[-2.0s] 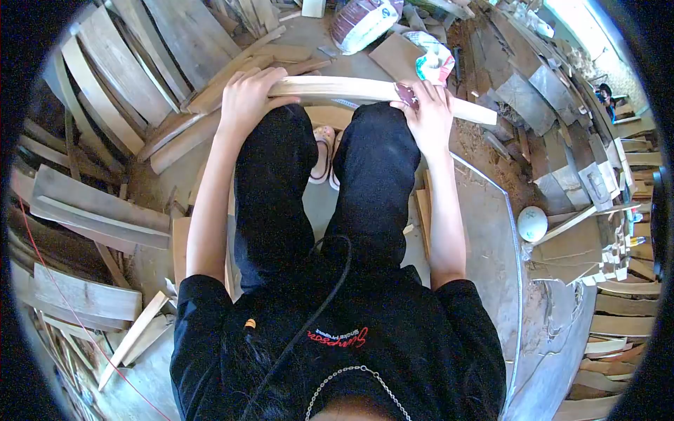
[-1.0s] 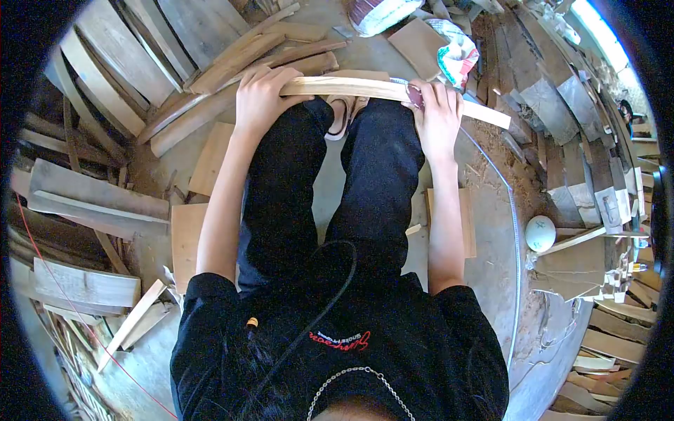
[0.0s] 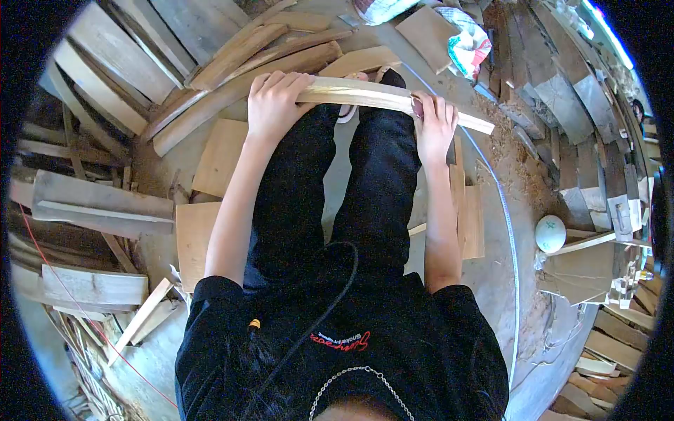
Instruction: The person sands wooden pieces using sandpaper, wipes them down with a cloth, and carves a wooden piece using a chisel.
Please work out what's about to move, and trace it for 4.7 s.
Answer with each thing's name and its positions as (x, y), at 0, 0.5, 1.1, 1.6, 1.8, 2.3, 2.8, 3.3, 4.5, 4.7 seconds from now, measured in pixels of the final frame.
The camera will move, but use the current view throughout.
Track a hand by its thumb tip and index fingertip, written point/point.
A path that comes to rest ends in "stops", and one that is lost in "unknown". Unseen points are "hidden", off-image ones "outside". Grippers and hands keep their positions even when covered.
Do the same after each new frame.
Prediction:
curved wooden slat with a slot: (371, 96) (430, 123) (398, 154) (405, 170) (402, 161) (409, 162) (408, 161) (396, 156) (412, 169) (402, 163)
folded maroon sandpaper: (417, 106) (464, 156) (432, 168) (445, 181) (410, 154) (455, 175) (457, 177) (411, 150) (359, 138) (448, 170)
left hand: (314, 98)/(310, 81) (389, 108)/(403, 94) (359, 144)/(348, 126) (370, 162)/(353, 139) (369, 157)/(353, 137) (371, 153)/(354, 133) (373, 152)/(354, 132) (366, 153)/(349, 133) stops
right hand: (418, 111)/(418, 95) (460, 154)/(466, 143) (425, 174)/(434, 160) (442, 188)/(448, 174) (408, 168)/(410, 151) (447, 171)/(445, 169) (452, 173)/(454, 169) (412, 156)/(414, 149) (368, 150)/(372, 135) (444, 175)/(444, 170)

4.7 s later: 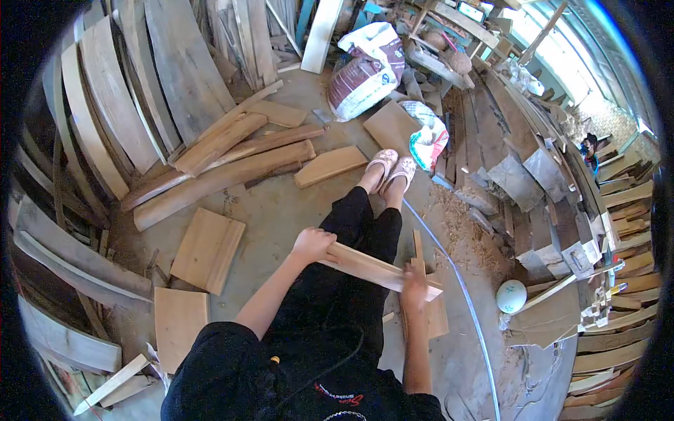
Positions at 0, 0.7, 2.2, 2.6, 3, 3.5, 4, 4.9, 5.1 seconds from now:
curved wooden slat with a slot: (371, 268) (371, 268) (389, 277) (394, 311) (397, 298) (388, 267) (385, 263) (349, 248) (356, 246)
folded maroon sandpaper: (411, 269) (413, 275) (424, 292) (430, 331) (422, 317) (397, 270) (405, 263) (364, 239) (326, 232)
left hand: (339, 264)/(327, 244) (335, 264)/(324, 243) (354, 270)/(338, 252) (355, 296)/(343, 276) (359, 281)/(349, 259) (366, 264)/(360, 246) (350, 255)/(349, 241) (316, 232)/(314, 240) (309, 229)/(313, 240)
right hand: (407, 275)/(407, 269) (413, 276)/(409, 272) (401, 292)/(424, 289) (408, 328)/(432, 324) (404, 313)/(426, 308) (397, 278)/(401, 265) (395, 268)/(401, 258) (356, 252)/(358, 239) (324, 257)/(327, 236)

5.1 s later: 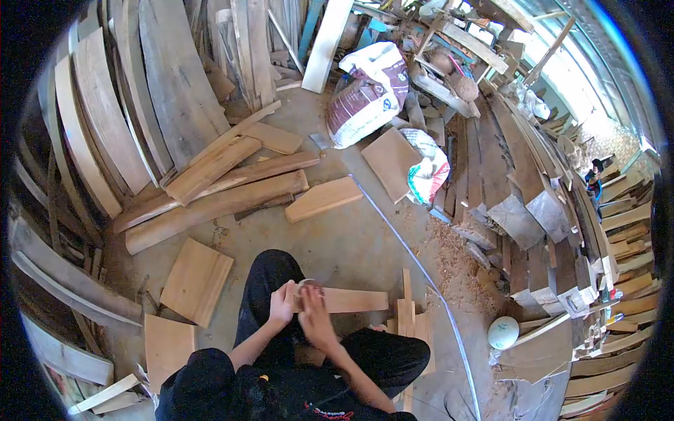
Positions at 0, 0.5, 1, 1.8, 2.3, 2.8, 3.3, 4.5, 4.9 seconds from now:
curved wooden slat with a slot: (339, 301) (336, 300) (340, 303) (326, 302) (347, 299) (347, 299) (347, 298) (338, 302) (331, 303)
folded maroon sandpaper: (309, 286) (313, 295) (319, 297) (334, 294) (326, 294) (326, 293) (322, 295) (376, 291) (348, 294)
left hand: (292, 282)/(297, 291) (289, 282)/(293, 293) (292, 287)/(295, 297) (289, 285)/(297, 292) (291, 285)/(298, 292) (291, 285)/(298, 292) (290, 287)/(300, 293) (300, 289)/(298, 291) (300, 293)/(300, 295)
right hand: (306, 311)/(310, 290) (316, 312)/(315, 296) (316, 305)/(318, 299) (329, 300)/(333, 284) (324, 299)/(328, 281) (325, 298)/(331, 282) (323, 298)/(329, 282) (371, 290)/(380, 283) (342, 298)/(352, 286)

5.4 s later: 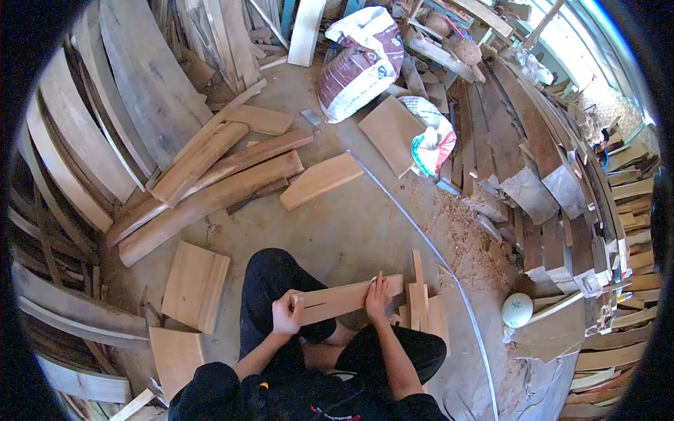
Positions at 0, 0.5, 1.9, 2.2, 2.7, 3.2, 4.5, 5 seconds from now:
folded maroon sandpaper: (377, 282) (391, 275) (380, 276) (333, 296) (362, 286) (369, 290) (349, 288) (357, 290)
right hand: (372, 284)/(381, 271) (387, 273)/(395, 267) (374, 280)/(384, 269) (331, 302)/(338, 281) (354, 292)/(363, 276) (359, 298)/(368, 282) (340, 294)/(349, 277) (348, 294)/(360, 280)

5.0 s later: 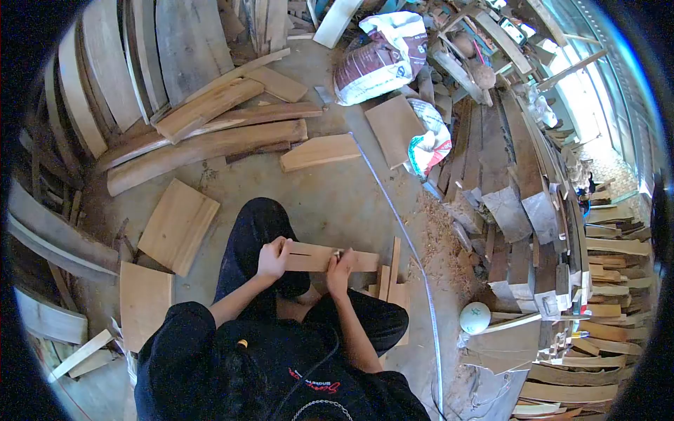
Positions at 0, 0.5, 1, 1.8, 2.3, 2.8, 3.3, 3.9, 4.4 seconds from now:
curved wooden slat with a slot: (321, 259) (341, 260) (337, 259) (321, 259) (319, 260) (333, 259) (332, 259) (336, 260) (326, 256)
folded maroon sandpaper: (339, 255) (320, 247) (313, 245) (333, 252) (327, 244) (299, 245) (297, 247) (301, 253) (300, 242)
left hand: (290, 239)/(286, 248) (289, 239)/(286, 247) (289, 238)/(285, 247) (290, 242)/(288, 246) (291, 243)/(290, 246) (290, 241)/(288, 245) (288, 241)/(287, 246) (298, 243)/(294, 243) (292, 224)/(275, 231)
right hand: (330, 257)/(344, 246) (316, 254)/(329, 238) (311, 253)/(323, 234) (326, 256)/(339, 242) (324, 252)/(334, 235) (297, 255)/(306, 234) (294, 256)/(304, 236) (291, 262)/(304, 242) (301, 251)/(310, 226)

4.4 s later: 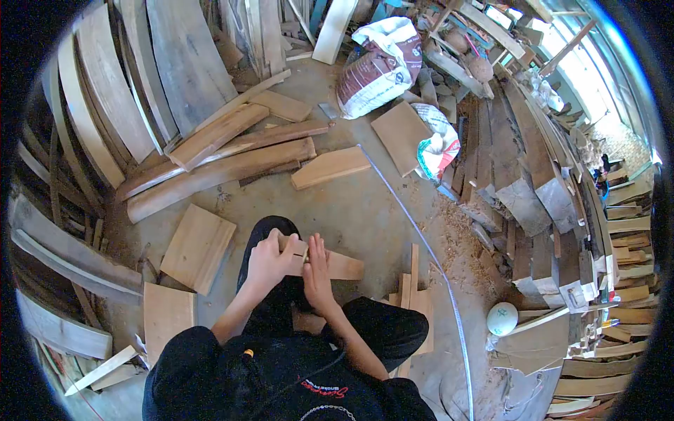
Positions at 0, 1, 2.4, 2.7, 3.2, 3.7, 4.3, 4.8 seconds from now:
curved wooden slat with a slot: (333, 265) (333, 267) (333, 277) (336, 274) (326, 272) (314, 268) (291, 255) (299, 276)
folded maroon sandpaper: (307, 254) (349, 261) (350, 256) (357, 263) (348, 264) hidden hidden hidden
left hand: (296, 237)/(282, 244) (324, 252)/(322, 247) (328, 268)/(327, 260) (330, 263)/(329, 257) (317, 257)/(315, 255) (295, 253)/(292, 251) (280, 261)/(276, 259) (217, 287)/(215, 282)
right hand: (309, 262)/(317, 238) (342, 262)/(347, 251) (347, 260)/(351, 250) (350, 264)/(355, 254) (341, 265)/(345, 248) (328, 262)/(330, 250) (315, 284)/(319, 263) (299, 282)/(303, 260)

